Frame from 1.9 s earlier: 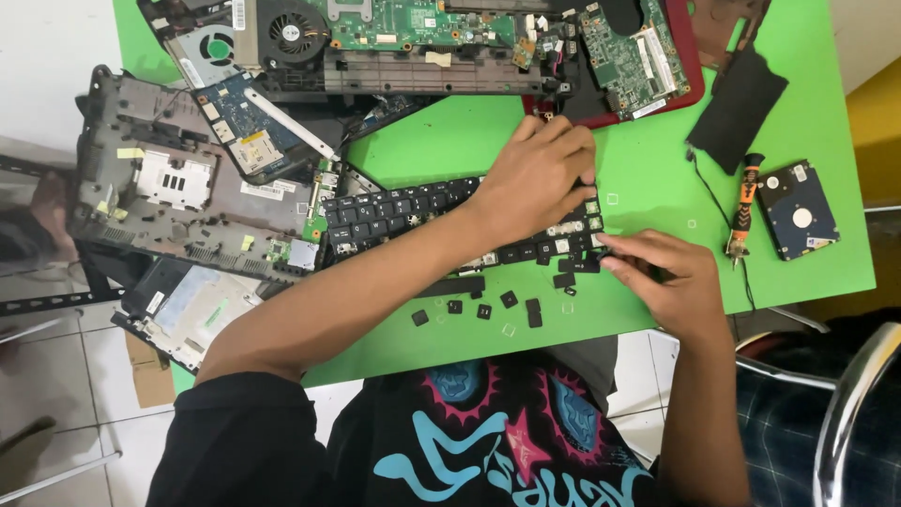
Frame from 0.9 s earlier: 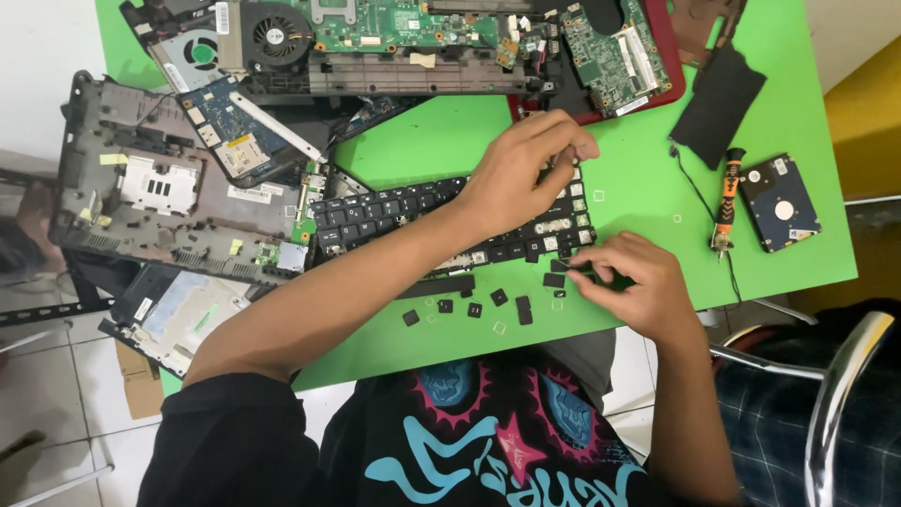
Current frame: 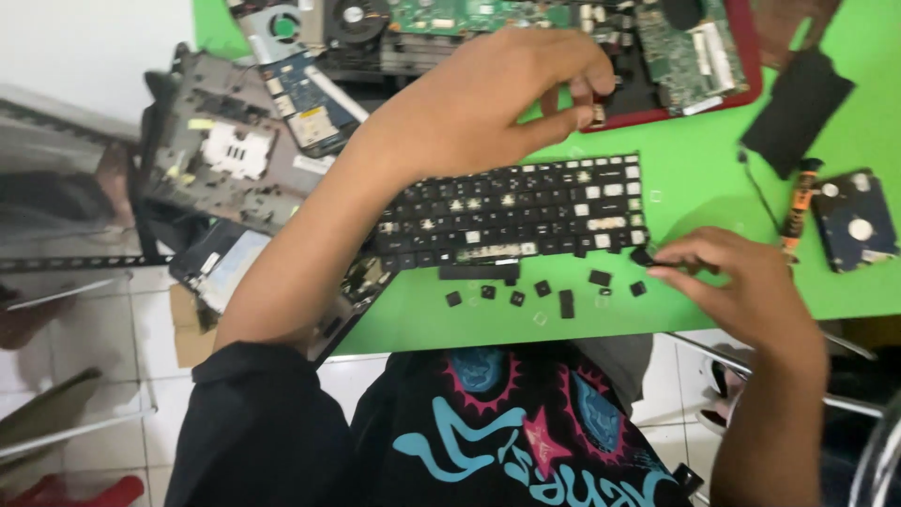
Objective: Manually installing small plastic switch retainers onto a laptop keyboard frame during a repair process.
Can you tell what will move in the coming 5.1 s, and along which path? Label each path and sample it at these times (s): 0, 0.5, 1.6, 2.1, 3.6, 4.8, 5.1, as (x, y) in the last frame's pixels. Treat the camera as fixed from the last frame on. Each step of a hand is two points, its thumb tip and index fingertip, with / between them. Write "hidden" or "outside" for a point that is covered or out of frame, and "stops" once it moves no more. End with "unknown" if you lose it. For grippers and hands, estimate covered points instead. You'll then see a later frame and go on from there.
wide black keycap: (646, 256) (666, 224) (627, 218) (615, 223) stops
left hand: (592, 113)/(601, 99) (589, 165)/(604, 168) (589, 191)/(596, 179) (589, 215)/(593, 206) (593, 231)/(579, 216) stops
right hand: (656, 284)/(653, 262) (650, 231)/(666, 188) (617, 225)/(612, 202) (613, 222)/(620, 211) (621, 219)/(622, 216) (628, 215)/(636, 214) (636, 218)/(636, 214)

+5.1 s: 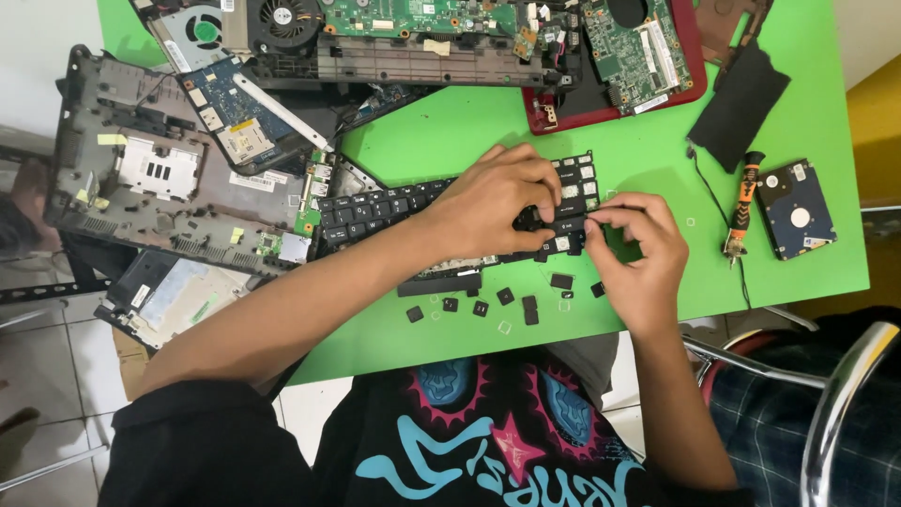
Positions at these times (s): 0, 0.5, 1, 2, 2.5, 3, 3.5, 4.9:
left hand: (550, 236)/(542, 219) (551, 235)/(539, 222) (550, 228)/(540, 227) (544, 247)/(547, 243) (555, 237)/(546, 242) (555, 220)/(548, 237) (539, 201)/(546, 212) (537, 200)/(542, 213)
right hand: (592, 222)/(593, 218) (589, 220)/(590, 218) (585, 226)/(584, 232) (586, 232)/(585, 231) (568, 240)/(574, 249) (570, 237)/(572, 245) (509, 307)/(506, 298) (649, 222)/(634, 212)

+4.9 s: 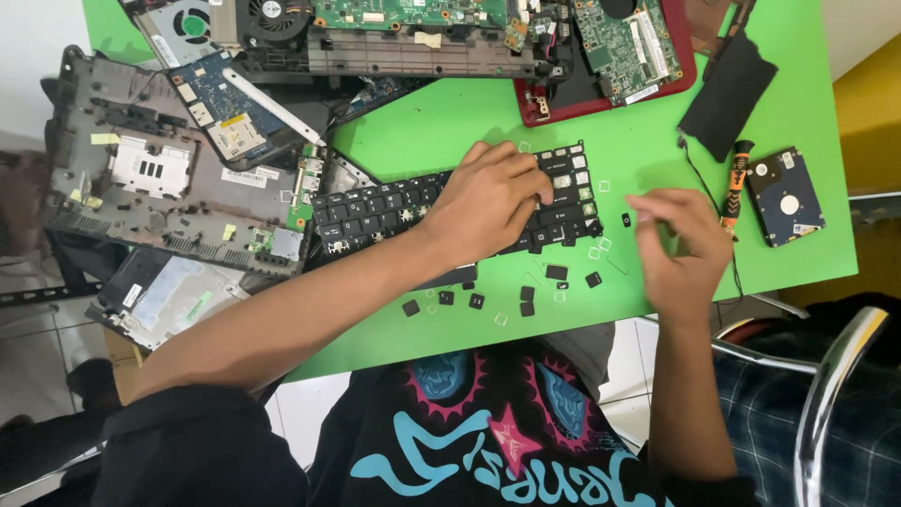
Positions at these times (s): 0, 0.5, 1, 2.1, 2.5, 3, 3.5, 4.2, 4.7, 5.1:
small black keycap: (625, 220) (601, 227) (622, 210) (592, 228) stops
left hand: (532, 191)/(537, 204) (531, 192)/(540, 203) (560, 240)/(554, 224) (560, 240)/(552, 243) (554, 243)/(549, 243) (559, 236)/(545, 240) (565, 236)/(555, 236) (562, 239)/(549, 252) (560, 247)/(551, 256) (559, 255)/(554, 255)
right hand: (643, 212)/(629, 201) (602, 231)/(604, 224) (628, 213)/(634, 206) (598, 224)/(596, 222) (595, 232)/(595, 224) (598, 235)/(597, 233) (593, 231)/(595, 221) (598, 233)/(595, 233) (594, 231)/(597, 235) (595, 236)/(600, 243)

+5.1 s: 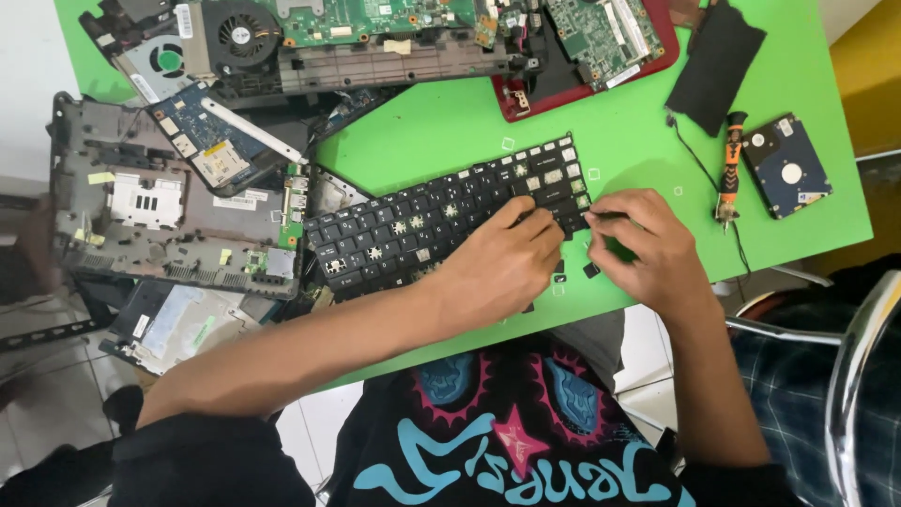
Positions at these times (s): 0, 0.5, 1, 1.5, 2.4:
small black keycap: (583, 218) (584, 217) (586, 214) (558, 219) (544, 228)
left hand: (551, 249)/(547, 249) (556, 246)/(549, 241) (551, 235)/(559, 223) (547, 236)/(557, 208) (536, 221)/(544, 208)
right hand: (589, 226)/(593, 233) (589, 225)/(589, 219) (591, 222)/(592, 213) (563, 233)/(561, 223) (557, 231)/(553, 221)

